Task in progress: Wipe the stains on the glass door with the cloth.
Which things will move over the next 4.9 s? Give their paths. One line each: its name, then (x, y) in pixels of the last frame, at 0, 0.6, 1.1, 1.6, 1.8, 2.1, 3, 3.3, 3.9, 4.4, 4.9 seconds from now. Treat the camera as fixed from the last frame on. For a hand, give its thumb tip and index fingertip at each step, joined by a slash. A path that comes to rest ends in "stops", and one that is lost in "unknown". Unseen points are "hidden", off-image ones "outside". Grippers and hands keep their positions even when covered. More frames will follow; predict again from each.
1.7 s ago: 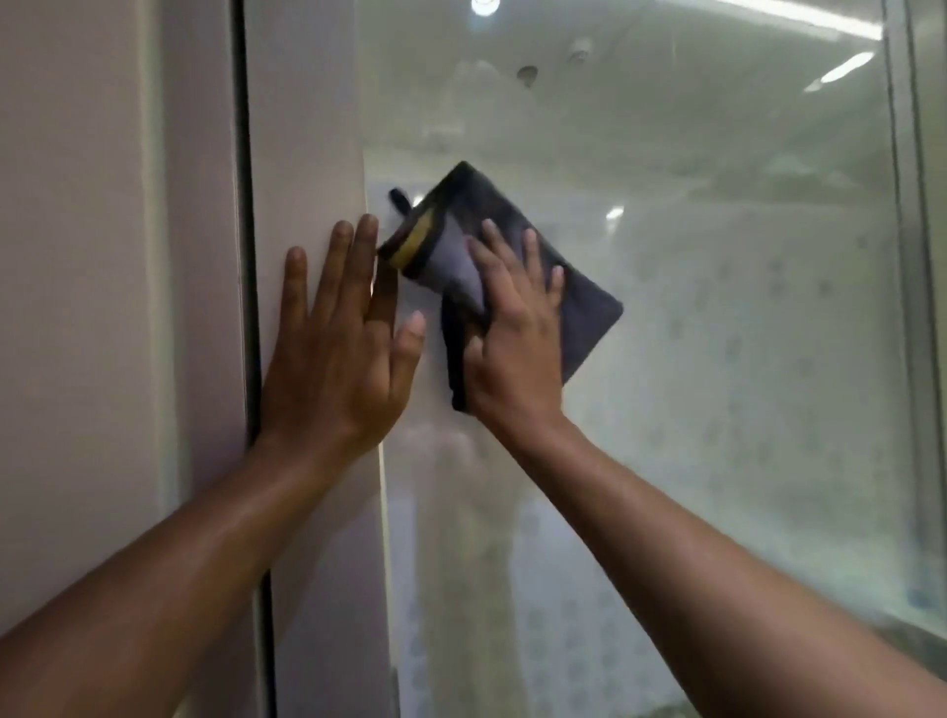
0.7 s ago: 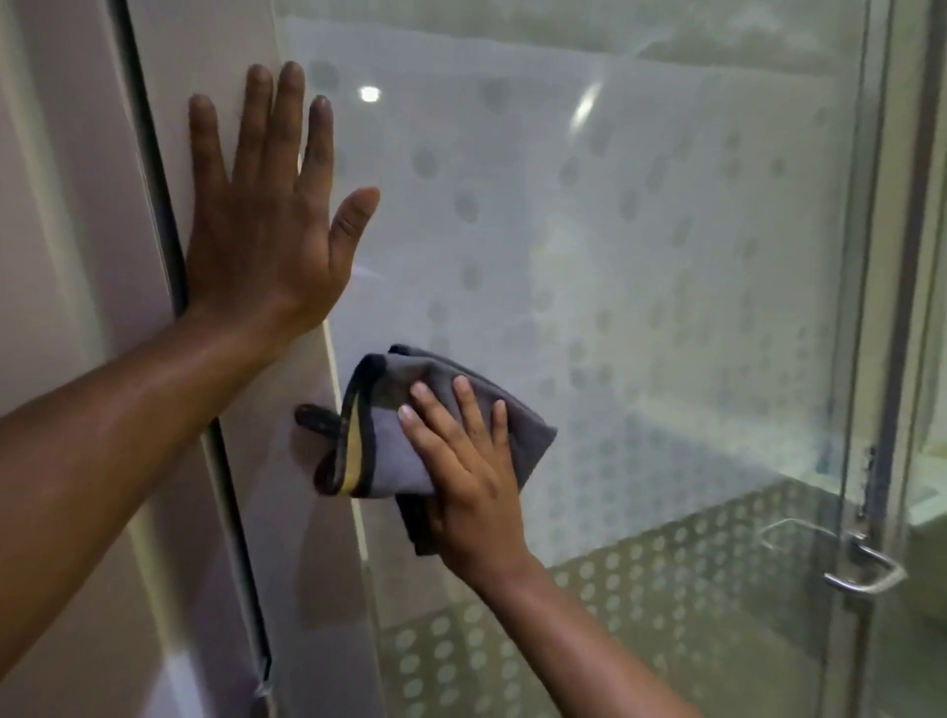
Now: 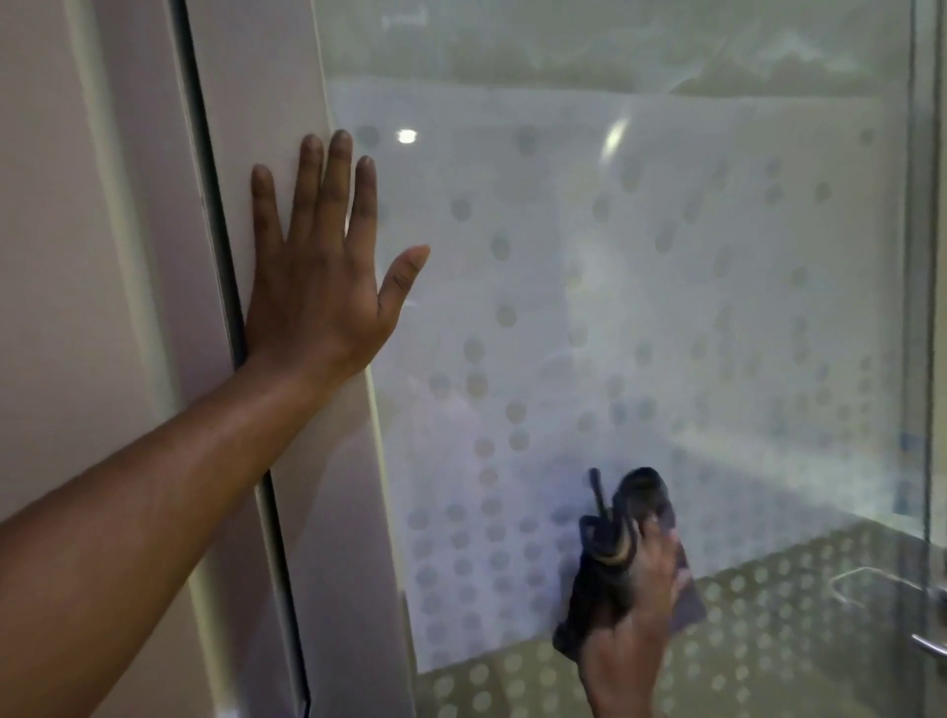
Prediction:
grey and yellow cloth: (624, 565) (521, 589) (477, 262) (439, 234) (442, 425) (453, 600) (651, 207) (531, 345) (644, 570) (701, 430) (682, 151)
left hand: (419, 243)/(356, 153) (420, 241)/(360, 154) (361, 216)/(314, 129) (345, 245)/(306, 164) (366, 252)/(343, 167) (371, 257)/(354, 180) (375, 253)/(355, 180) (362, 258)/(356, 182) (372, 256)/(361, 184) (385, 265)/(377, 197) (389, 262)/(378, 192)
right hand: (595, 569)/(629, 515) (469, 596)/(518, 524) (453, 296)/(441, 203) (427, 280)/(414, 186) (420, 461)/(423, 389) (424, 636)/(428, 545) (628, 229)/(689, 172) (534, 382)/(523, 311) (638, 569)/(641, 516) (683, 441)/(692, 383) (656, 163)/(698, 96)

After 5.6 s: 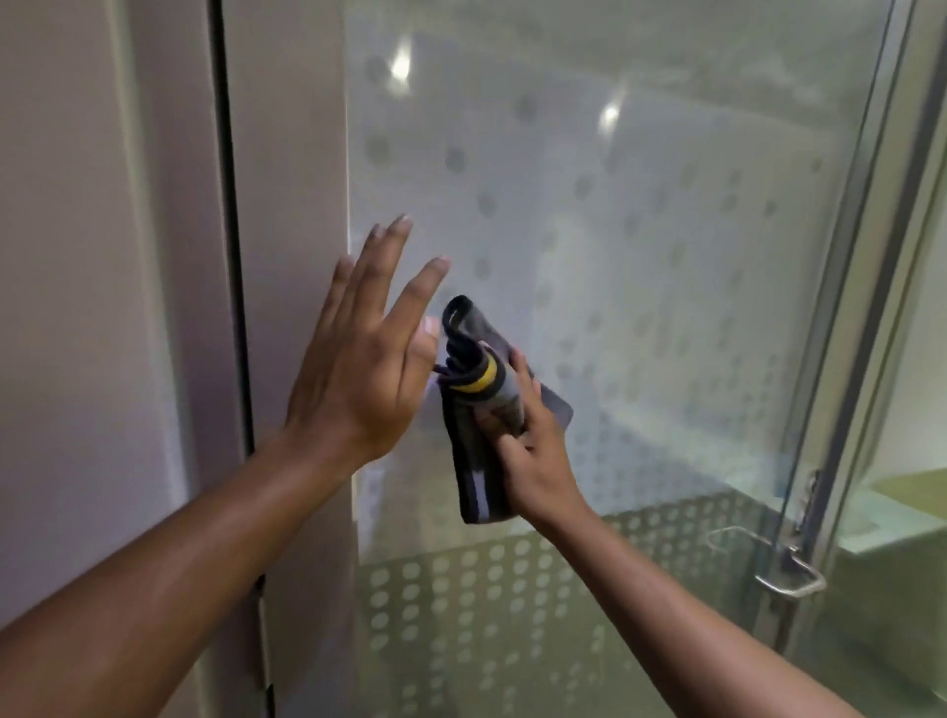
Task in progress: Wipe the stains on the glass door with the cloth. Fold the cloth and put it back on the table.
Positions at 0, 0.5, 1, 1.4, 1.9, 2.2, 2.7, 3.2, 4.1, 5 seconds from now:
grey and yellow cloth: (491, 412) (740, 654) outside outside outside outside outside outside outside outside
right hand: (479, 414)/(473, 355) outside outside outside outside outside outside outside outside outside

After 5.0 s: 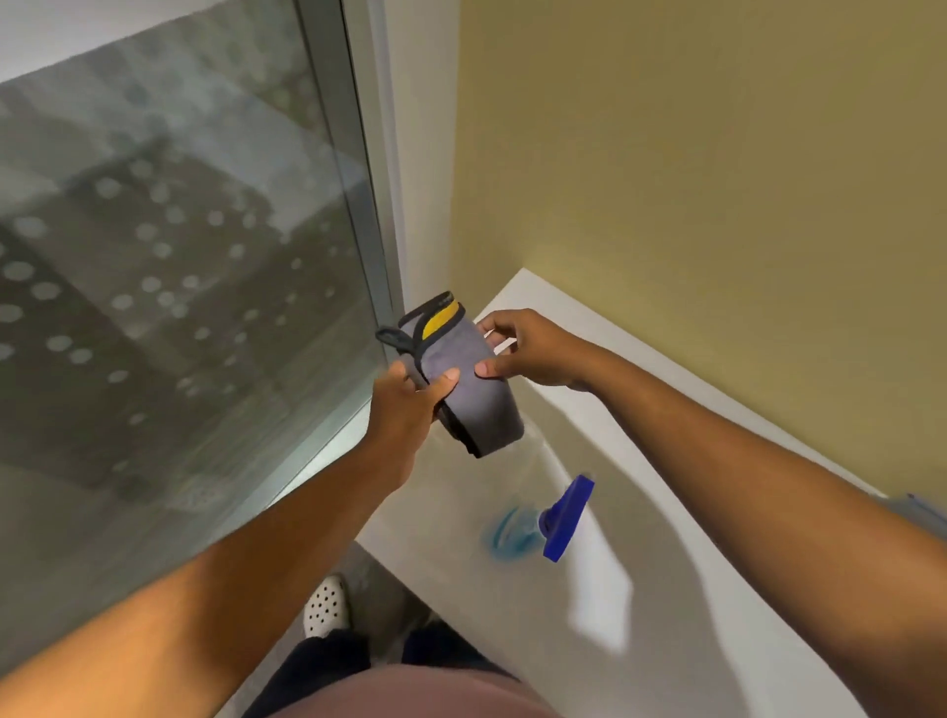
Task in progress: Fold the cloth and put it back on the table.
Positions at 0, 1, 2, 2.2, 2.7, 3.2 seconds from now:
grey and yellow cloth: (462, 373) (468, 416) (458, 423) stops
spray bottle with blue nozzle: (536, 527) (536, 527) (512, 532) (469, 494) (431, 493) (432, 495)
left hand: (454, 371)/(447, 365) (449, 434)/(441, 427) (375, 469)/(371, 457) (373, 471)/(369, 457) (374, 472)/(366, 457) (379, 477)/(365, 457)
right hand: (475, 372)/(478, 343) (537, 437)/(516, 432) (501, 576)/(519, 524) (431, 538)/(475, 504) (407, 510)/(439, 480) (418, 525)/(450, 480)

